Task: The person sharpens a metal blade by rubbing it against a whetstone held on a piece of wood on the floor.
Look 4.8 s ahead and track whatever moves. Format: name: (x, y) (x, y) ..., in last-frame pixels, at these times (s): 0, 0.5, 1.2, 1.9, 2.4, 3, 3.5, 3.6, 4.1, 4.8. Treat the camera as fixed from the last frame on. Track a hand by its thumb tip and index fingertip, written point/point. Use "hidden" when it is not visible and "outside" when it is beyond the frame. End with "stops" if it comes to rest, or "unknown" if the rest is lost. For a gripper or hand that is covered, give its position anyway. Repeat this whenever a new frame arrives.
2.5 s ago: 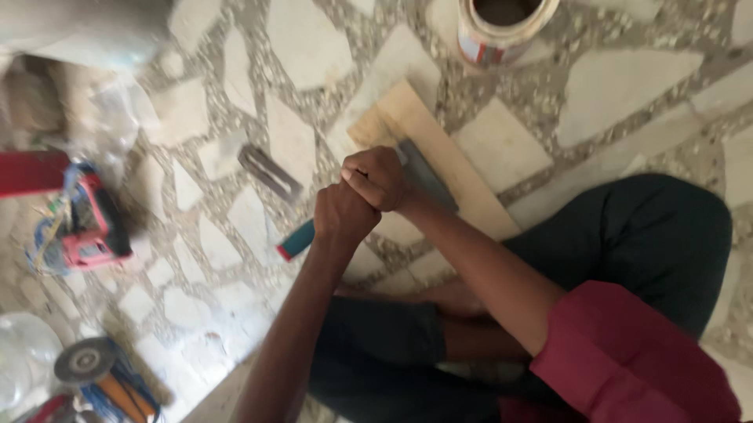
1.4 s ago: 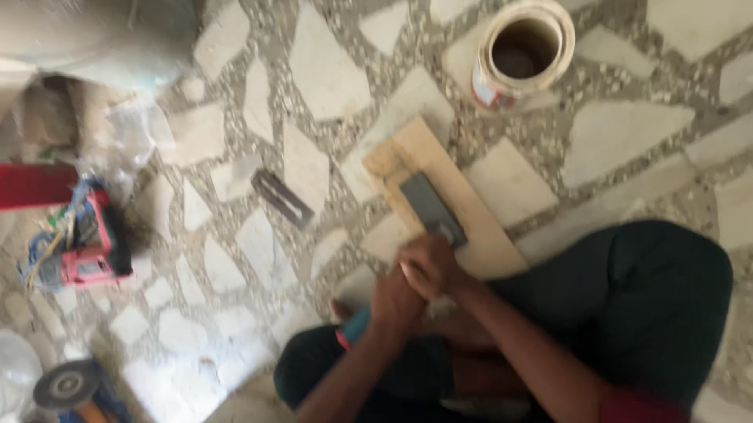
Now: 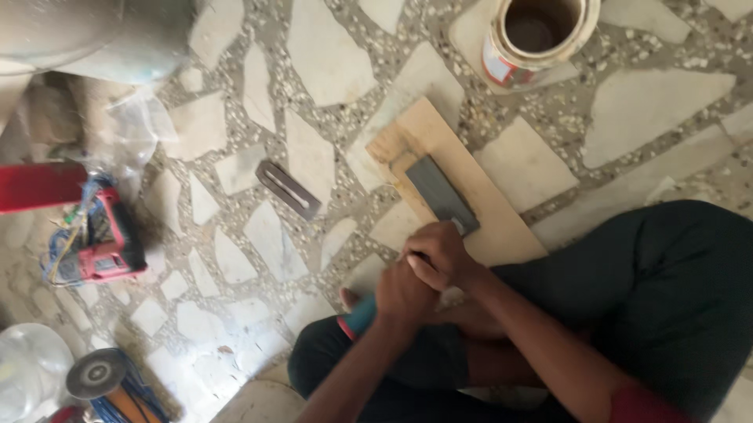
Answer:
chisel with teal and red handle: (400, 275) (395, 273) (372, 237) (386, 267) (379, 251) (370, 215) (370, 246) (396, 285) (399, 290) (370, 228)
left hand: (422, 265)/(417, 257) (423, 263)/(416, 258) (397, 229)/(393, 230) (410, 256)/(402, 248) (409, 256)/(399, 250) (394, 217)/(390, 224) (392, 239)/(388, 243) (426, 281)/(418, 270) (427, 289)/(422, 281) (394, 220)/(392, 226)
right hand: (406, 251)/(410, 248) (400, 248)/(409, 247) (374, 202)/(389, 205) (394, 244)/(404, 243) (382, 224)/(398, 225) (378, 185)/(391, 194) (372, 211)/(386, 217) (403, 258)/(415, 261) (409, 270)/(411, 270) (374, 198)/(390, 202)

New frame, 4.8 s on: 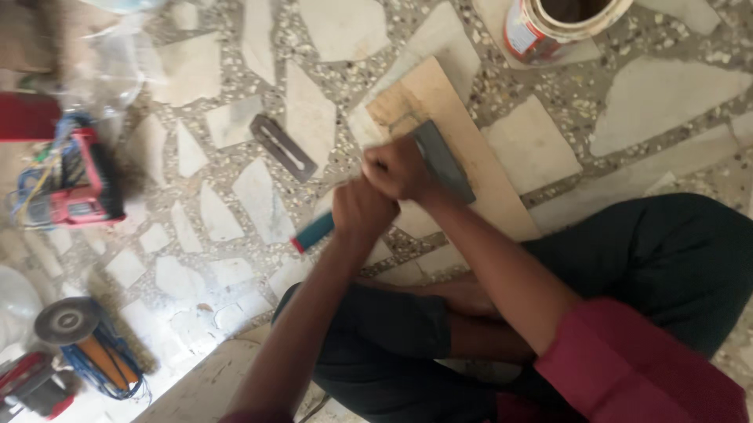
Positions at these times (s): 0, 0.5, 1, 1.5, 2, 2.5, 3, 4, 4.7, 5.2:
chisel with teal and red handle: (358, 197) (356, 192) (358, 196) (361, 194) (362, 197) (356, 192) (365, 195) (362, 221) (358, 216) (353, 210)
left hand: (382, 190)/(379, 195) (381, 191)/(378, 200) (380, 192)/(376, 192) (387, 194)/(383, 197) (389, 193)/(385, 195) (382, 187)/(378, 187) (386, 192)/(383, 200) (386, 215)/(381, 215) (385, 208)/(381, 212) (392, 215)/(377, 211)
right hand: (363, 166)/(380, 170) (359, 166)/(373, 172) (359, 164)/(376, 168) (366, 169)/(378, 171) (365, 169)/(376, 173) (360, 161)/(376, 164) (366, 160)/(376, 165) (369, 184)/(382, 189) stops

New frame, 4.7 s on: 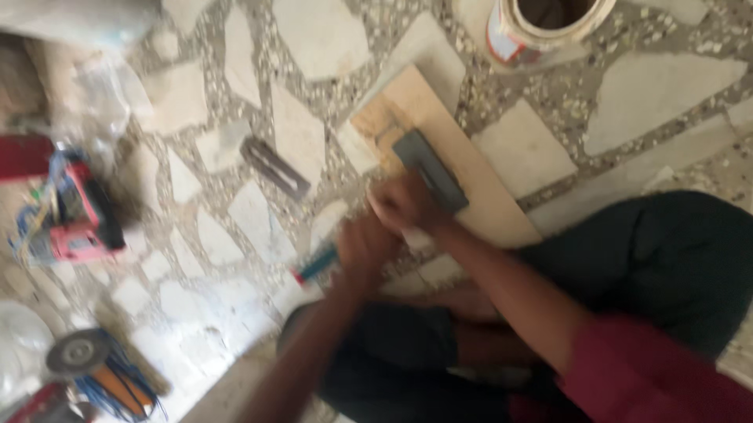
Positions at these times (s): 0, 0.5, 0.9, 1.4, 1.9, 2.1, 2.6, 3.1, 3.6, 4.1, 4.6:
chisel with teal and red handle: (360, 230) (356, 224) (361, 224) (352, 205) (353, 202) (361, 210) (367, 211) (366, 215) (379, 247) (377, 234) (379, 249)
grey whetstone: (431, 172) (431, 172) (431, 172) (385, 152) (421, 164) (429, 162) (437, 170) (443, 184) (437, 173) stops
light wooden board: (444, 165) (444, 165) (444, 165) (403, 154) (428, 162) (437, 159) (441, 167) (452, 180) (447, 165) stops
left hand: (387, 221)/(383, 225) (395, 228)/(379, 224) (384, 209)/(379, 201) (372, 179)/(335, 141) (379, 176)/(351, 140) (391, 187)/(368, 149) (399, 187)/(376, 149) (400, 194)/(380, 156) (407, 229)/(402, 228) (395, 233)/(392, 227) (398, 245)/(395, 233)
right hand: (375, 201)/(382, 205) (370, 200)/(379, 202) (378, 177)/(379, 158) (442, 214)/(492, 149) (465, 240)/(512, 170) (487, 248)/(521, 171) (464, 245)/(515, 165) (466, 261)/(520, 197) (377, 223)/(379, 222) (385, 207)/(391, 210) (389, 225)/(396, 226)

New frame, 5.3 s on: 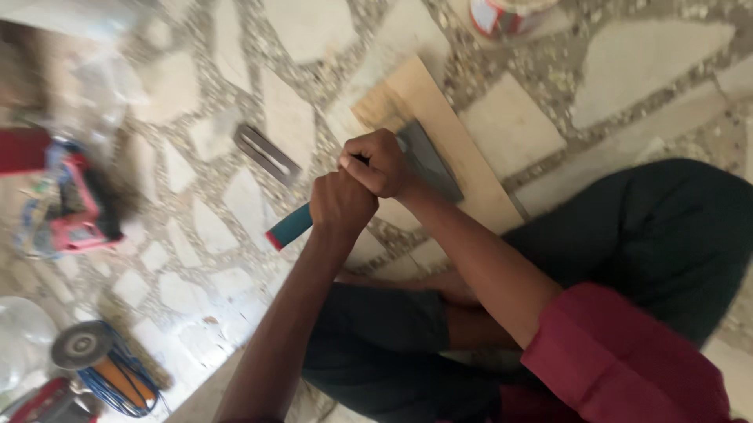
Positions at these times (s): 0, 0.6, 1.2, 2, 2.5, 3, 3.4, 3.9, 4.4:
chisel with teal and red handle: (338, 193) (345, 203) (362, 249) (362, 218) (371, 239) (371, 242) (364, 227) (370, 240) (376, 245)
left hand: (359, 191)/(358, 197) (371, 199)/(365, 194) (385, 234)/(380, 224) (388, 219)/(383, 213) (382, 215)/(378, 215) (392, 227)/(388, 218) (394, 231)/(389, 224) (396, 242)/(394, 231) (395, 239)/(390, 234)
right hand: (344, 162)/(348, 172) (350, 166)/(362, 176) (367, 214)/(367, 215) (366, 179)/(368, 186) (374, 208)/(372, 209) (369, 203)/(369, 206) (361, 179)/(361, 186) (375, 202)/(377, 204) (381, 219)/(381, 220)

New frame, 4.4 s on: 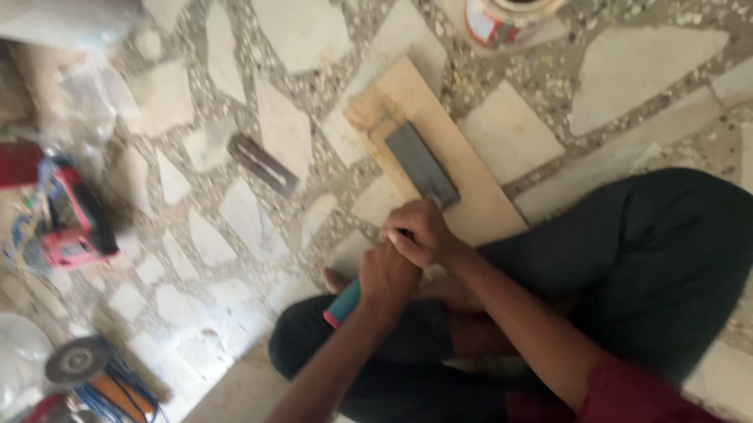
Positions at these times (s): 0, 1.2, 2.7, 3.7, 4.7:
chisel with teal and red handle: (385, 261) (352, 200) (351, 200) (343, 201) (360, 229)
left hand: (402, 254)/(398, 248) (373, 193)/(372, 201) (374, 191)/(372, 194) (364, 195)/(365, 205) (379, 223)/(376, 224)
right hand: (393, 237)/(392, 238) (358, 169)/(365, 175) (356, 168)/(364, 176) (344, 163)/(355, 169) (368, 189)/(382, 197)

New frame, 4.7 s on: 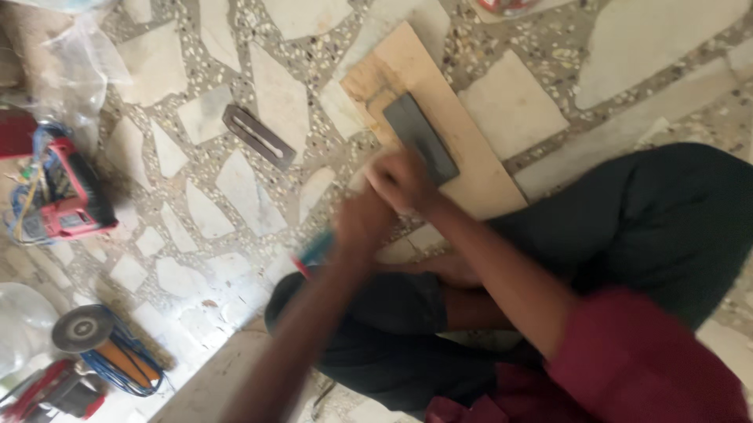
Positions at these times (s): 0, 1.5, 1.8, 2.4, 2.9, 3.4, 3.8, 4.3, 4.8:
chisel with teal and red handle: (358, 214) (370, 155) (377, 149) (381, 146) (388, 147) (395, 149) (397, 151) (364, 137) (366, 141)
left hand: (378, 209)/(374, 211) (384, 124)/(372, 105) (356, 106)/(397, 101) (354, 107)/(414, 125) (370, 116)/(416, 135) (383, 116)/(426, 137) (377, 120)/(428, 136) (388, 113)/(361, 97) (394, 119)/(365, 102)
right hand: (366, 172)/(379, 180) (481, 118)/(469, 117) (441, 81)/(446, 86) (428, 28)/(407, 55) (421, 55)/(426, 74) (404, 65)/(447, 75) (407, 115)/(428, 93) (404, 71)/(403, 72) (408, 53)/(421, 73)

